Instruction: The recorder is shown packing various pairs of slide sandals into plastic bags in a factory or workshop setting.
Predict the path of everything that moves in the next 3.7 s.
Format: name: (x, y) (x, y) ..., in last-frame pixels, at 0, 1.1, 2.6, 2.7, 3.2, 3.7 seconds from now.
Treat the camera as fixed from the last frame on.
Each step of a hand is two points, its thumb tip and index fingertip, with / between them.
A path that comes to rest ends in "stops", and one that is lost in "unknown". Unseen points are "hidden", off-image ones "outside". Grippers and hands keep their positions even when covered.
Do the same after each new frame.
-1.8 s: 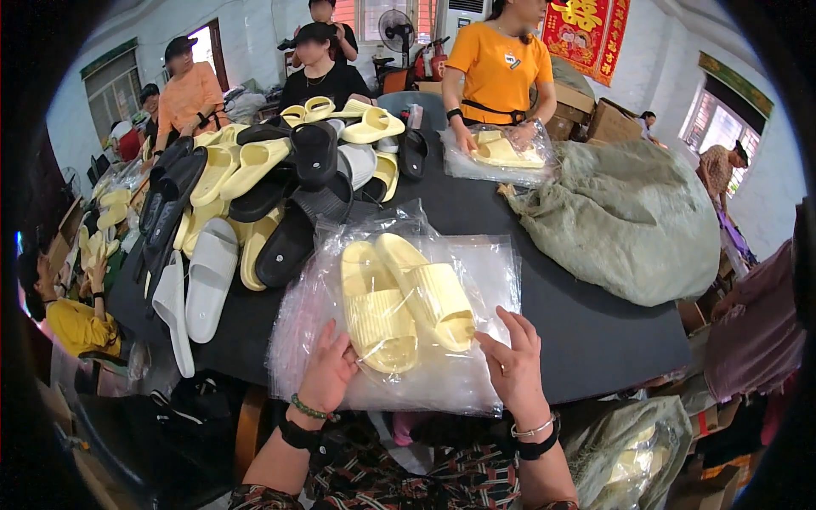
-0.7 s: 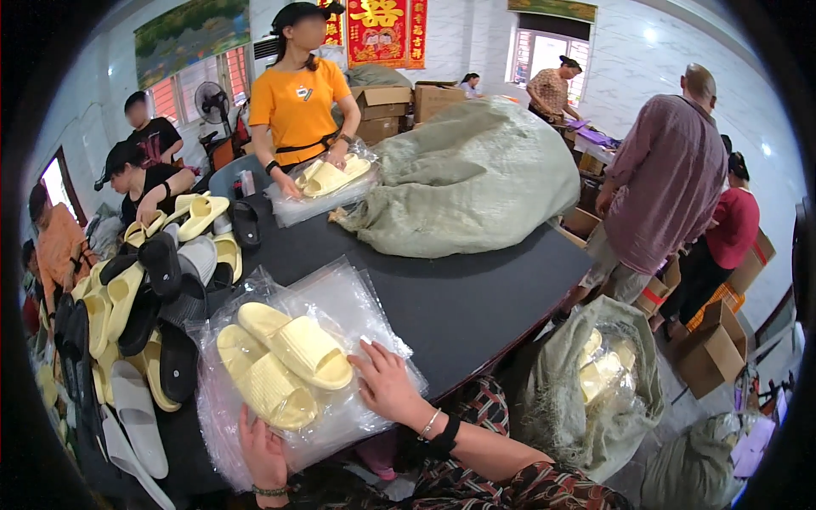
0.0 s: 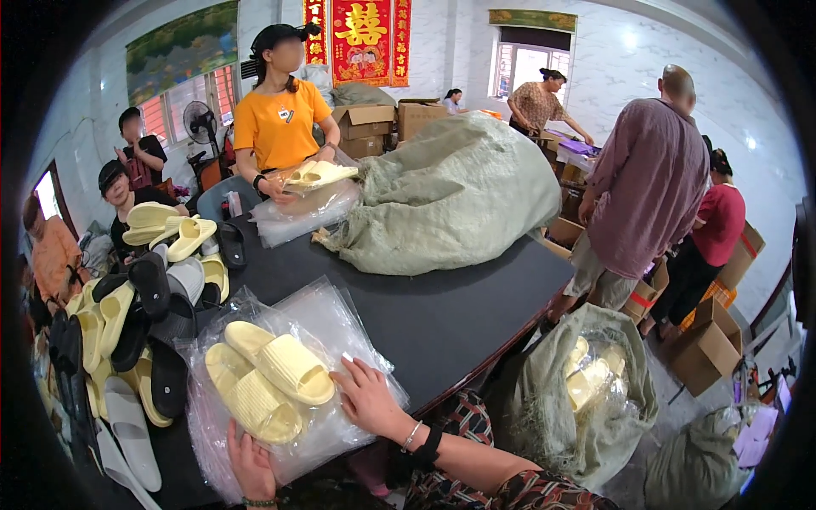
left hand: (242, 437)/(233, 419) (262, 439)/(248, 420) (259, 433)/(243, 414) (271, 448)/(250, 428) (262, 439)/(245, 421) (265, 443)/(247, 424)
right hand: (345, 397)/(333, 372) (366, 400)/(346, 373) (367, 396)/(343, 367) (361, 406)/(345, 377) (358, 398)/(338, 371) unknown

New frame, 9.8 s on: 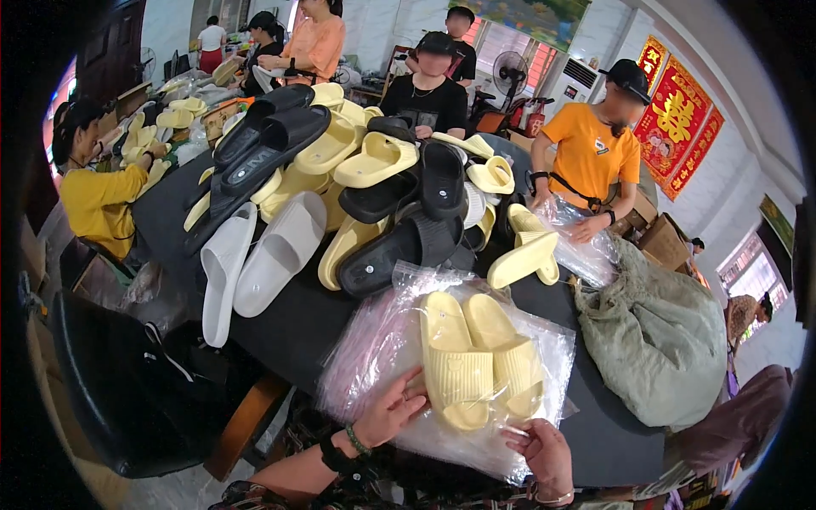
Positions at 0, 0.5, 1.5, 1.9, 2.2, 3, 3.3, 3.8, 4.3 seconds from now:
pair of yellow slide sandals: (481, 361) (507, 372) (499, 371) (495, 370) (494, 369) (479, 367) (429, 377) (423, 372) (419, 364)
clear plastic bag: (477, 357) (512, 374) (507, 374) (504, 372) (504, 373) (508, 350) (470, 372) (466, 375) (479, 378)
left hand: (419, 399)/(421, 368) (416, 398)/(422, 372) (415, 397)/(421, 369) (417, 397)/(422, 368) (416, 397)/(421, 368) (413, 410)/(415, 387) (388, 387)/(407, 372) (378, 371)/(406, 365) (367, 357)/(395, 352)
right hand: (539, 421)/(523, 423) (589, 412)/(578, 399) (529, 417)/(555, 393) (514, 412)/(534, 387) (521, 413)/(534, 383) (555, 401)/(566, 355) (525, 393)/(523, 379) (541, 380)/(531, 373) (546, 367)/(539, 364)

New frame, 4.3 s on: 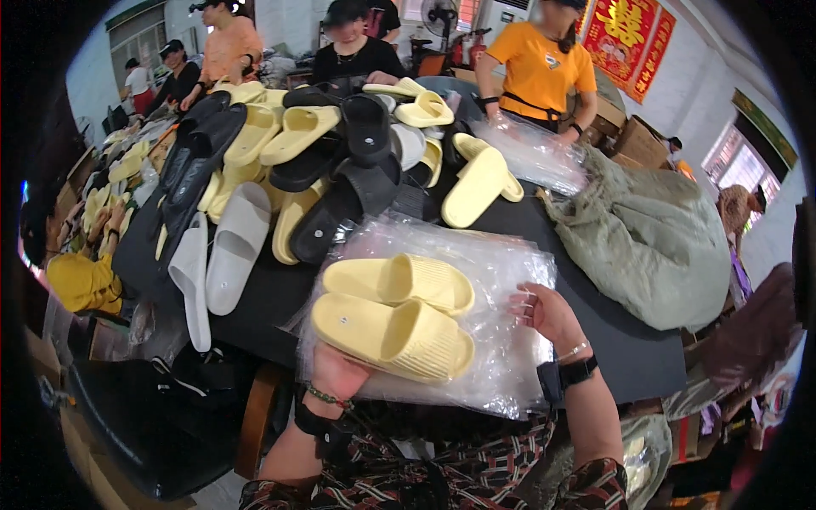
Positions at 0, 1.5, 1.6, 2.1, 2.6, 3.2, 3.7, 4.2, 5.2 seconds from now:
pair of yellow slide sandals: (395, 315) (424, 317) (424, 317) (424, 317) (424, 317) (433, 315) stops
left hand: (336, 320)/(363, 308) (527, 393)/(538, 371) (524, 402)/(539, 380) (508, 400)/(522, 375) (486, 394)/(497, 367) (381, 294)/(363, 281) (408, 291)/(406, 304) (384, 296)/(382, 258) (378, 276)/(376, 271)
right hand: (527, 289)/(520, 288) (533, 274)/(529, 282) (534, 271)/(530, 278) (533, 273)/(556, 237) (504, 353)/(519, 307) (495, 389)/(520, 325) (491, 391)/(516, 327) unknown

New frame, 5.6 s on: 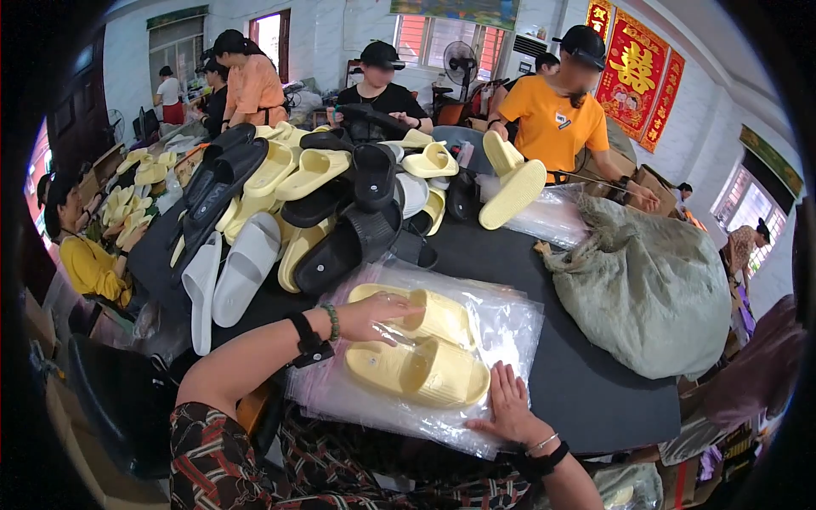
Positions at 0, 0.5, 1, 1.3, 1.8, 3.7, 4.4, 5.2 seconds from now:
pair of yellow slide sandals: (416, 344) (429, 349) (332, 322) (316, 255) (456, 352) (415, 383) (352, 355) (332, 347)
left hand: (396, 349)/(421, 309) (425, 349)/(433, 340) (323, 320)/(339, 309) (305, 253)/(320, 231) (466, 346)/(461, 343) (420, 379)/(420, 375) (351, 351)/(345, 349) (336, 349)/(339, 338)

